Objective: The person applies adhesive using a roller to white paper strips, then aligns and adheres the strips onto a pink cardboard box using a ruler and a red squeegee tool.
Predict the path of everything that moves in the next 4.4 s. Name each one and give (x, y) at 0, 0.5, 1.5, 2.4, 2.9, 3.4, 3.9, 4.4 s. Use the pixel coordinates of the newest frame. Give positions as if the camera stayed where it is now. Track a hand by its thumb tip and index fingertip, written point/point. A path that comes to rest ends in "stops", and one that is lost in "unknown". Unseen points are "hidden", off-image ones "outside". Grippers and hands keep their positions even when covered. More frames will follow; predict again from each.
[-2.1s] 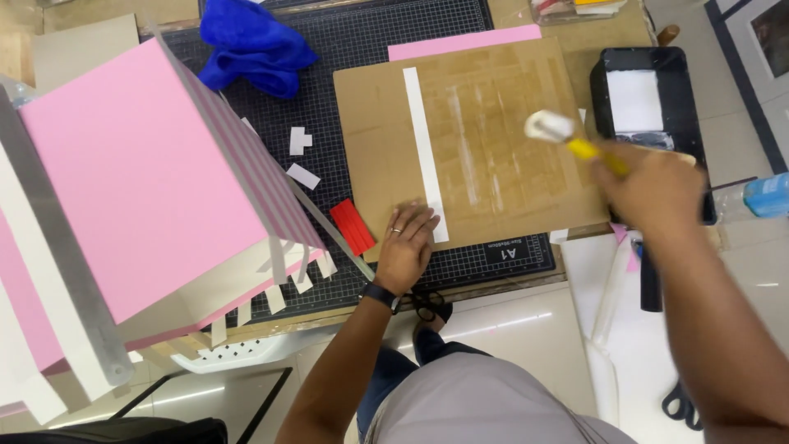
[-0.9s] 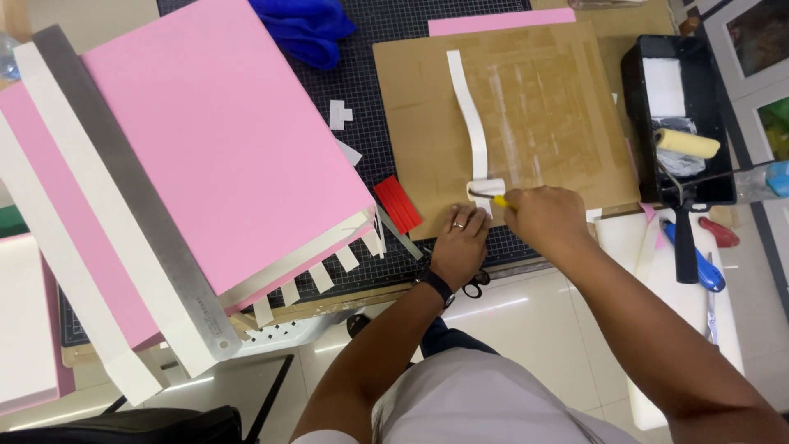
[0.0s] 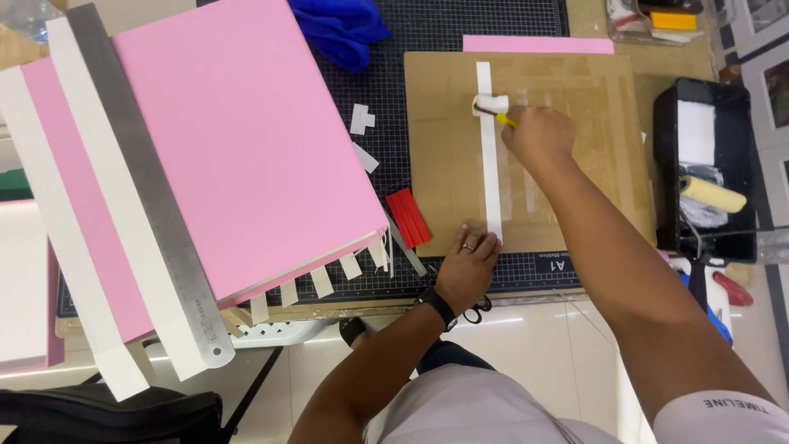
small glue roller with yellow handle: (501, 117) (499, 99) (499, 144) (530, 69) (502, 225) (501, 238) (498, 201) (491, 135)
right hand: (507, 127)/(508, 121) (505, 112)/(505, 105) (508, 158)/(510, 151) (539, 81)/(540, 74) (514, 241)/(513, 229) (510, 251)/(512, 241) (508, 218)/(509, 207) (498, 150)/(499, 139)

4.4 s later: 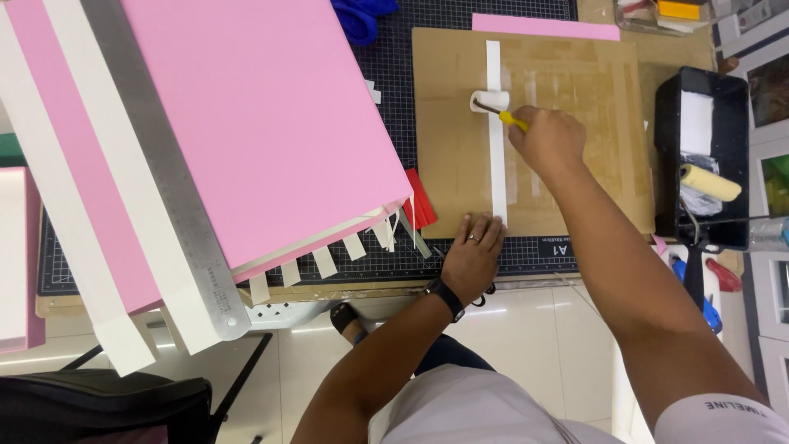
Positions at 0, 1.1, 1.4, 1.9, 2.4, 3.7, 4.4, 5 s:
small glue roller with yellow handle: (504, 116) (533, 59) (616, 65) (729, 227) (715, 233) (715, 233) (715, 233) hidden
long white paper strip: (496, 136) (497, 137) (504, 132) (515, 134) (512, 135) (572, 368) hidden (337, 243)
left hand: (494, 261)/(505, 228) (498, 259)/(507, 227) (497, 264)/(512, 228) (496, 258)/(516, 228) (488, 257)/(517, 232) (559, 401)/(577, 407) unknown
right hand: (512, 130)/(513, 120) (550, 66)/(548, 63) (640, 93)/(636, 81) (740, 244)/(743, 231) (510, 226)/(530, 220) (576, 374)/(603, 375) (470, 360)/(427, 326) (398, 398)/(385, 389)

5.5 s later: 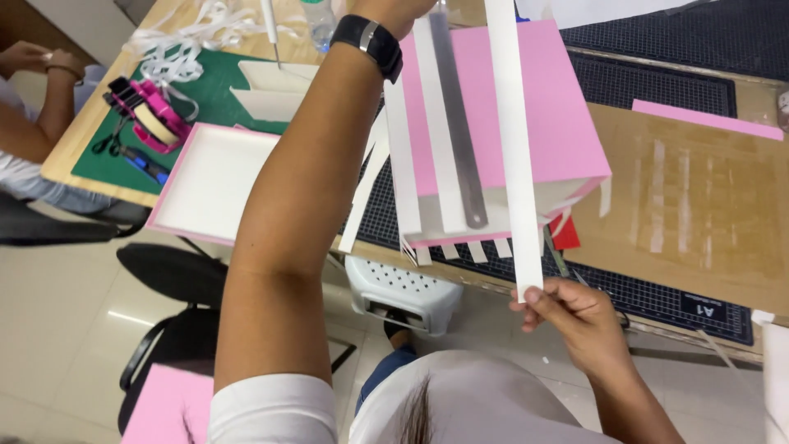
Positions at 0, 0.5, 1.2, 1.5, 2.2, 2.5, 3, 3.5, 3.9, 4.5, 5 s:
long white paper strip: (514, 136) (489, 99) (476, 103) (475, 104) (473, 110) stops
right hand: (528, 294)/(516, 294) (517, 241)/(512, 252) (508, 229)/(509, 248) (504, 229)/(504, 247) (501, 229)/(503, 248) (500, 231)/(502, 248) stops

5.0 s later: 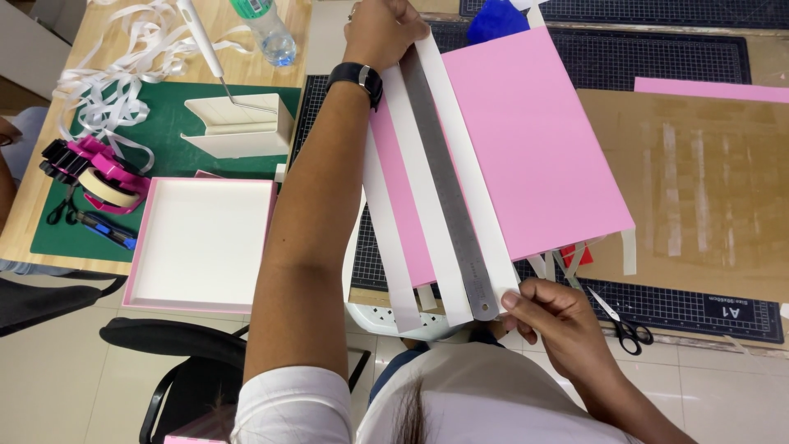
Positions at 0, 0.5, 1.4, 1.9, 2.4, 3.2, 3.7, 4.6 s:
wide steel ruler: (444, 178) (444, 178) (444, 178) (444, 178) (444, 178) (521, 197) (638, 236) (594, 323)
red squeegee: (576, 255) (576, 255) (576, 255) (576, 255) (576, 255) (576, 255) (576, 255) (587, 241)
right hand: (507, 299)/(519, 325) (507, 299)/(521, 326) (504, 297)/(511, 321) (502, 305)/(509, 325) (518, 304)/(516, 315) (608, 319)/(598, 316) (632, 289)/(628, 295) (587, 228)/(596, 221)

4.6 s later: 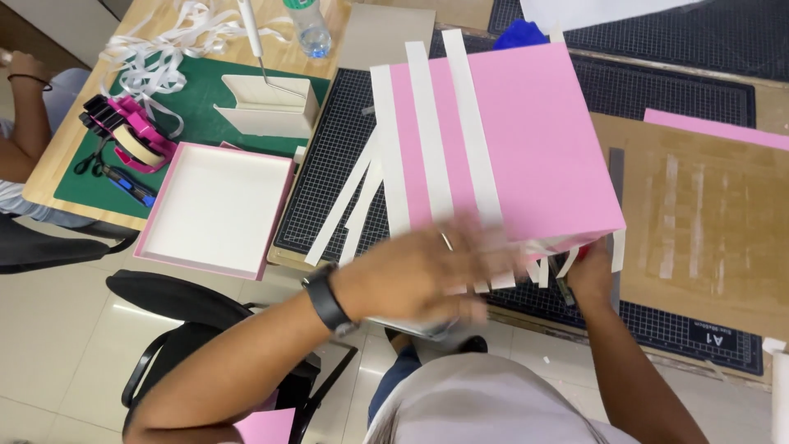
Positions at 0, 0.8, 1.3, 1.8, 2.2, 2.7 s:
red squeegee: (583, 252) (478, 250) (513, 218) (463, 75) (462, 17) (507, 106)
left hand: (474, 310)/(517, 263) (436, 154)/(432, 115) stops
right hand: (586, 244)/(595, 239) (524, 239)/(492, 236) (545, 233)/(520, 207) (481, 81)/(477, 69) (481, 28)/(476, 19) (511, 114)/(505, 89)

